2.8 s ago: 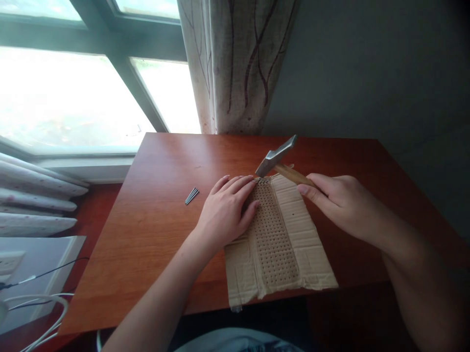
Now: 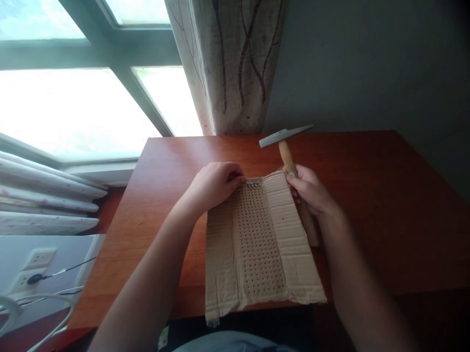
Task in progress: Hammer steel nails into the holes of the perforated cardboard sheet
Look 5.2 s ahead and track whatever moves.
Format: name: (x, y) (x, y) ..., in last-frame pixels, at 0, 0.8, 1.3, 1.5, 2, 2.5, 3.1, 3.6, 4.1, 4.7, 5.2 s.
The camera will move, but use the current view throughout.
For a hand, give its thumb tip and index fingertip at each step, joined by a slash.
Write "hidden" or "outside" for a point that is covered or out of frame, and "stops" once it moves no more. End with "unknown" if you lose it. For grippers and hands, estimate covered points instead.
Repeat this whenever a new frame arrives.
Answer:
hammer with wooden handle: (289, 163) (272, 163) (296, 158) (322, 148) (355, 141) (352, 140) (352, 139) (348, 139) (348, 140) (331, 144) (291, 167)
steel nail: hidden hidden hidden hidden (190, 198) (186, 199) (242, 174) (243, 179) stops
left hand: (242, 180)/(241, 183) (241, 180)/(240, 184) (211, 171)/(216, 168) (186, 190)/(186, 190) (191, 198)/(189, 200) (193, 198)/(190, 199) (243, 178)/(241, 176) (241, 181)/(242, 182) stops
right hand: (279, 173)/(284, 178) (263, 183)/(269, 188) (288, 163)/(291, 173) (313, 154)/(313, 165) (342, 149)/(332, 164) (341, 150)/(329, 164) (341, 149)/(329, 163) (337, 150)/(327, 163) (337, 149)/(328, 163) (322, 156)/(318, 169) (292, 184)/(319, 200)

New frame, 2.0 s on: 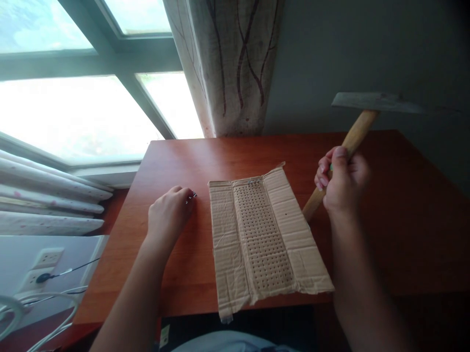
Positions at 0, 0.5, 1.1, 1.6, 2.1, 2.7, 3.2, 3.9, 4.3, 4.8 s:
hammer with wooden handle: (353, 138) (350, 138) (350, 137) (346, 137) (346, 137) (329, 142) (289, 164) (279, 176) (283, 175) (274, 177)
steel nail: (192, 198) (189, 198) (243, 173) (244, 178) (245, 179) (246, 180) (247, 180) (247, 182) stops
left hand: (193, 197)/(192, 200) (195, 197)/(192, 198) (244, 177)/(241, 174) (241, 179)/(242, 181) (241, 180)/(244, 182) (243, 182)/(245, 183) (242, 182)/(246, 182) (241, 185)/(245, 184) (243, 190)/(245, 184) (243, 192)/(245, 186)
right hand: (340, 146)/(331, 162) (339, 147)/(329, 162) (339, 146)/(329, 160) (335, 147)/(327, 161) (335, 147)/(327, 161) (321, 154)/(318, 167) (291, 181)/(317, 196) (283, 190)/(302, 202) (288, 189)/(309, 202) (280, 191)/(299, 203)

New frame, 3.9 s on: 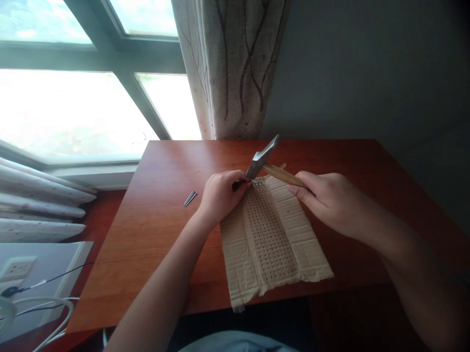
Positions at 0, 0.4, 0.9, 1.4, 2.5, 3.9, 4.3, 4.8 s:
hammer with wooden handle: (284, 176) (288, 175) (279, 177) (276, 178) hidden (363, 153) stops
steel nail: hidden hidden hidden hidden hidden (191, 195) (195, 197) (222, 175)
left hand: (246, 185)/(249, 184) (248, 190)/(249, 184) (248, 192)/(249, 187) (248, 192)/(248, 187) (249, 191)/(248, 186) (196, 195)/(192, 197) (193, 198)/(193, 201) (224, 179)/(220, 175)

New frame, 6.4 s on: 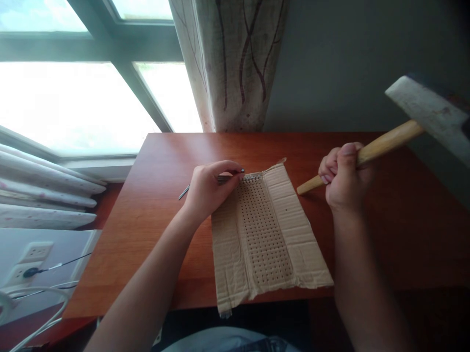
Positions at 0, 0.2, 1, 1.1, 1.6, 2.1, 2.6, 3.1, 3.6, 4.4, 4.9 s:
hammer with wooden handle: (387, 143) (386, 143) (296, 163) (287, 167) (283, 168) (281, 165) (277, 169) (277, 170) (281, 168) (274, 173) (311, 159)
left hand: (240, 176)/(242, 175) (241, 178)/(244, 178) (240, 180)/(244, 181) (239, 180)/(244, 181) (239, 179)/(244, 181) (240, 179)/(244, 180) (239, 180)/(244, 180) (240, 181)/(244, 181) (242, 187)/(242, 180) stops
right hand: (348, 144)/(346, 167) (348, 145)/(346, 169) (290, 176)/(302, 184) (287, 179)/(302, 190) (284, 182)/(309, 194) (280, 179)/(306, 192) (278, 181)/(302, 193) (276, 182)/(299, 194) (281, 180)/(304, 192) (273, 185)/(289, 196) unknown

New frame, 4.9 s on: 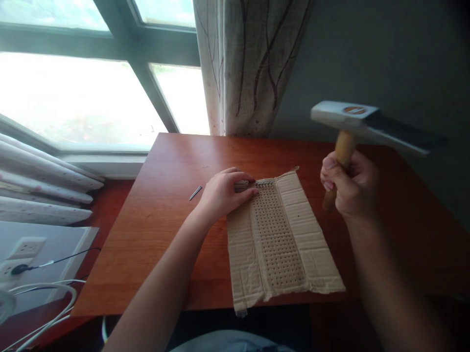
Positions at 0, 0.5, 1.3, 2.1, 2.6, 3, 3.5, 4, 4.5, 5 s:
hammer with wooden handle: (327, 167) (374, 152) (397, 157) (397, 160) (395, 159) (396, 159) (396, 158) (395, 159) (387, 160) (308, 174)
steel nail: (196, 194) (196, 194) (200, 189) (212, 181) (234, 166) (255, 179) stops
left hand: (256, 191)/(254, 184) (257, 190)/(256, 185) (198, 190)/(194, 191) (209, 182)/(208, 184) (233, 168)/(229, 166) (250, 180)/(251, 179) (251, 182)/(254, 181) stops

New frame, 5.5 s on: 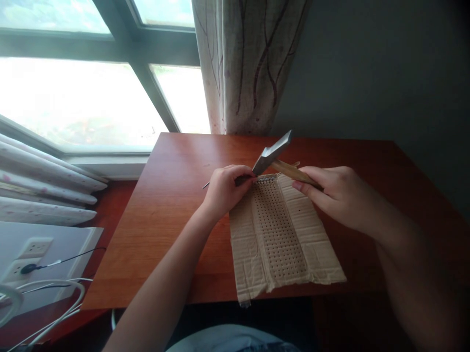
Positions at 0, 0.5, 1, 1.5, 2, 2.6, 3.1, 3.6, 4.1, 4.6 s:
hammer with wooden handle: (292, 172) (295, 170) (293, 171) (296, 170) (289, 176) (296, 173) (289, 176) (288, 177) (402, 139) (378, 138)
left hand: (252, 180)/(256, 180) (252, 180)/(256, 179) (253, 180)/(256, 179) (252, 180)/(256, 179) (253, 181)/(256, 179) (251, 185)/(257, 181) (252, 186)/(257, 181) (251, 186)/(253, 165) stops
right hand: (294, 184)/(305, 193) (294, 183)/(304, 192) (294, 185)/(301, 192) (296, 184)/(301, 191) (295, 187)/(297, 193) (297, 186)/(298, 192) (291, 188)/(289, 192) (289, 190)/(286, 193) (354, 133)/(339, 149) (348, 138)/(338, 154)

